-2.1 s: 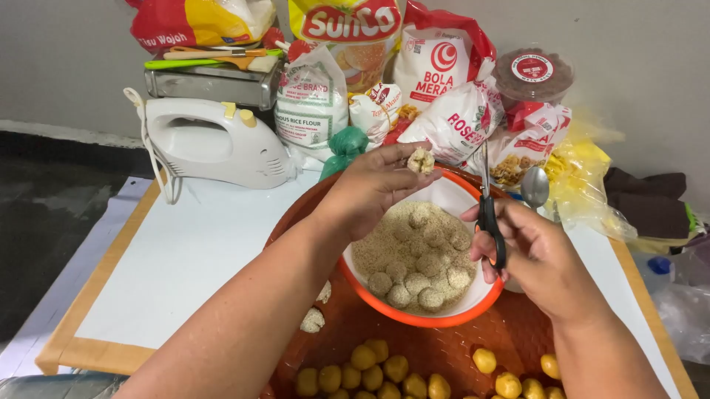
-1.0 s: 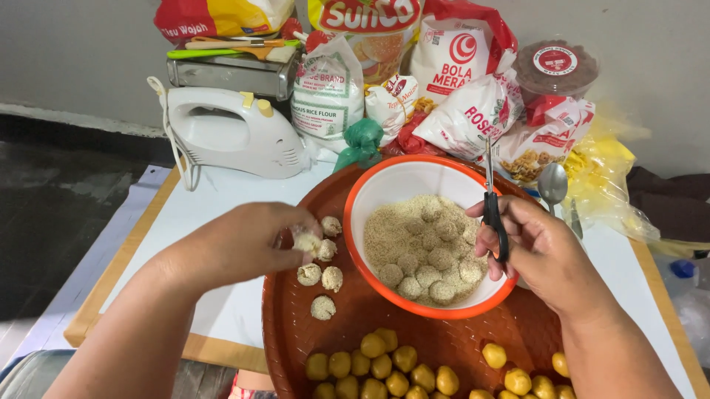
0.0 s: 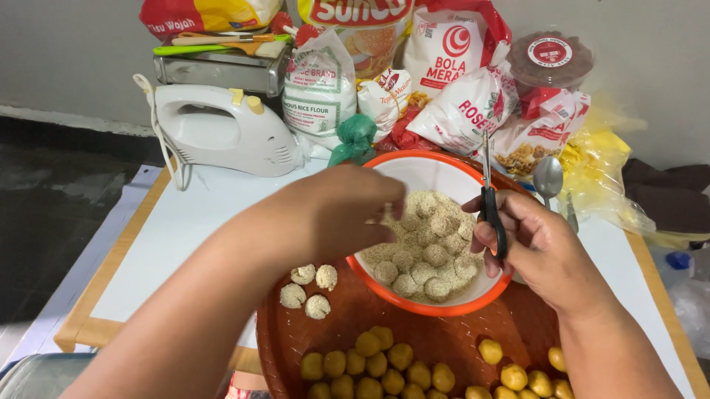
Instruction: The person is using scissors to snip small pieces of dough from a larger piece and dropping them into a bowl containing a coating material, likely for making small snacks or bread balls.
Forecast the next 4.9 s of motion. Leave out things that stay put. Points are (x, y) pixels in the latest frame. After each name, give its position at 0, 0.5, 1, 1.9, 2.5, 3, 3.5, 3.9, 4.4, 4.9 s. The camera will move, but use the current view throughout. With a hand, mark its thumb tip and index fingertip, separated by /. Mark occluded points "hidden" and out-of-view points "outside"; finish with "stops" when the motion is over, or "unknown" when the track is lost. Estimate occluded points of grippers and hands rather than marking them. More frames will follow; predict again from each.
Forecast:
sesame-coated dough ball: hidden hidden hidden (445, 190) (449, 180) (449, 173) (443, 170) (442, 166) stops
left hand: (389, 237)/(391, 222) (401, 220)/(418, 215) (394, 242)/(409, 236) (453, 176)/(463, 185) (447, 169)/(457, 173) (442, 161)/(462, 163) (442, 152)/(459, 162) (438, 155)/(457, 154) (440, 156)/(461, 150) (447, 164)/(461, 152)
right hand: (482, 232)/(480, 227) (486, 230)/(468, 209) stops

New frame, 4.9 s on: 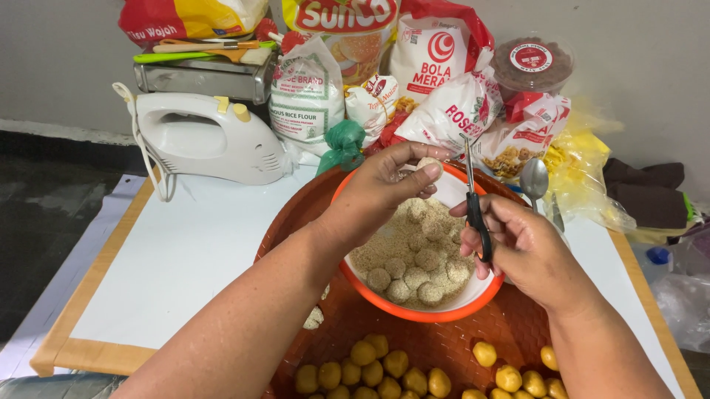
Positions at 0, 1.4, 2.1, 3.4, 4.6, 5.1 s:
black and orange scissors: (473, 206) (474, 207) (474, 207) (465, 227) stops
left hand: (437, 170)/(449, 158) (445, 189)/(448, 151) (433, 167)/(444, 153) (430, 163)/(448, 150) (431, 166)/(450, 152) (426, 160)/(444, 145)
right hand: (479, 238)/(454, 213) (481, 240)/(457, 214) (484, 242)/(455, 214) (488, 257)/(446, 255) (476, 258)/(456, 257) (474, 258)/(453, 258)

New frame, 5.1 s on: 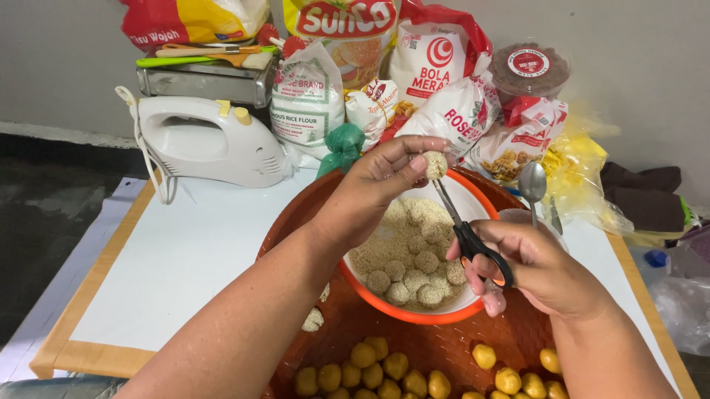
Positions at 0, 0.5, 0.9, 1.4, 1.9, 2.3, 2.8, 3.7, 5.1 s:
sesame-coated dough ball: (434, 165) (429, 159) (434, 163) (439, 169) (438, 166) (432, 158) (427, 151) (433, 162) (434, 162)
left hand: (426, 163)/(443, 148) (420, 160)/(427, 145) (426, 166)/(440, 144) (430, 171)/(444, 152) (429, 170)/(442, 150) (421, 161)/(432, 142) (415, 161)/(423, 138) (421, 168)/(431, 149) (420, 164)/(432, 147)
right hand: (473, 259)/(452, 259) (500, 260)/(454, 257) (498, 260)/(452, 259) (492, 260)/(453, 255) (481, 260)/(458, 258) (486, 258)/(457, 258) stops

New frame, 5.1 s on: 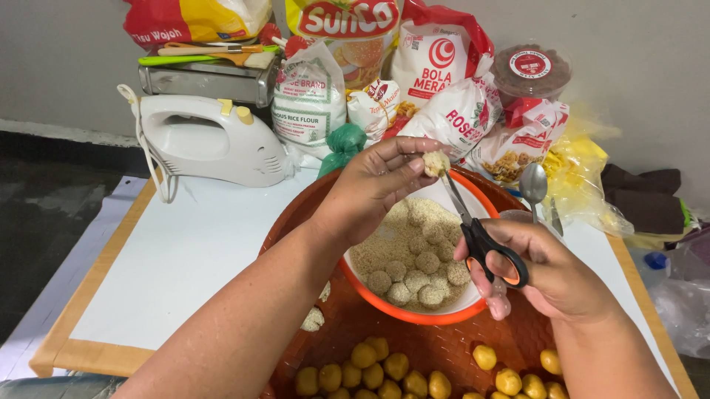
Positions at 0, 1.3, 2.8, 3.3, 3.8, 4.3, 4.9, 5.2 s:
black and orange scissors: (472, 227) (487, 203) stops
sesame-coated dough ball: (436, 163) (409, 206) hidden hidden hidden hidden hidden hidden
left hand: (422, 165)/(434, 148) (418, 222)/(412, 201) (405, 214)/(401, 219) (392, 220)/(424, 230) (399, 276)/(396, 247) (374, 216)/(384, 213) (383, 214)/(396, 212) (374, 233)/(381, 227)
right hand: (493, 258)/(461, 259) (484, 231)/(466, 219) stops

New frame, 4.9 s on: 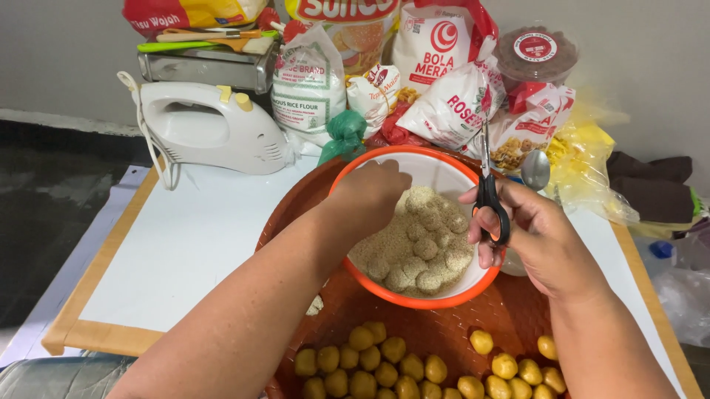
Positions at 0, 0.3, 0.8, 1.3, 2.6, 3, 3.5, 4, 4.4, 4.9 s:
black and orange scissors: (486, 186) (487, 185) (482, 188) (466, 205) (463, 224) stops
left hand: (382, 201)/(395, 198) (374, 219)/(381, 214) (445, 166)/(448, 174) (416, 154)/(435, 151) (436, 172)/(440, 148) (422, 159)/(435, 146) (433, 171)/(444, 150) (434, 175)/(446, 152) (431, 174)/(441, 152) (427, 171)/(436, 147)
right hand: (482, 214)/(464, 201) (481, 214)/(465, 201) (478, 215)/(462, 202) (473, 233)/(450, 224) (487, 255)/(448, 254) (485, 254)/(448, 255) (494, 258)/(450, 255) (489, 256)/(450, 253) (485, 257)/(456, 256) (476, 267)/(457, 257)

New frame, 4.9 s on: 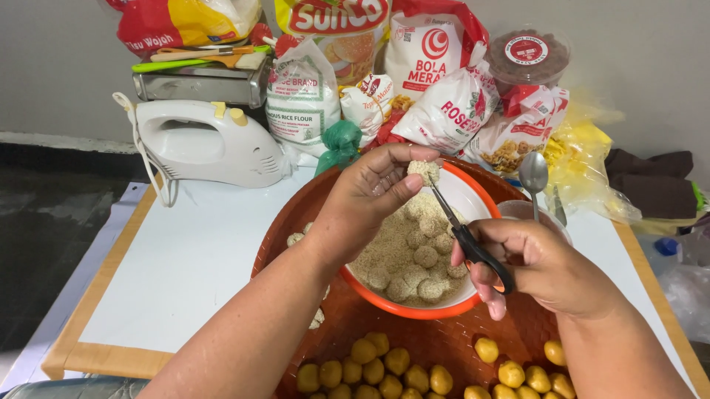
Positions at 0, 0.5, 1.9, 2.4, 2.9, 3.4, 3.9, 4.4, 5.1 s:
left hand: (422, 180)/(430, 157) (405, 168)/(415, 151) (420, 180)/(432, 156) (413, 173)/(421, 152) (401, 162)/(403, 155) (402, 166)/(408, 145) (405, 170)/(413, 152) (418, 180)/(424, 155) (420, 183)/(430, 162)
right hand: (475, 275)/(456, 265) (498, 266)/(454, 262) (486, 267)/(457, 264) (479, 267)/(453, 263) (477, 257)/(452, 256) (484, 255)/(454, 254) (493, 265)/(452, 261) (491, 267)/(451, 262) (485, 264)/(457, 264)

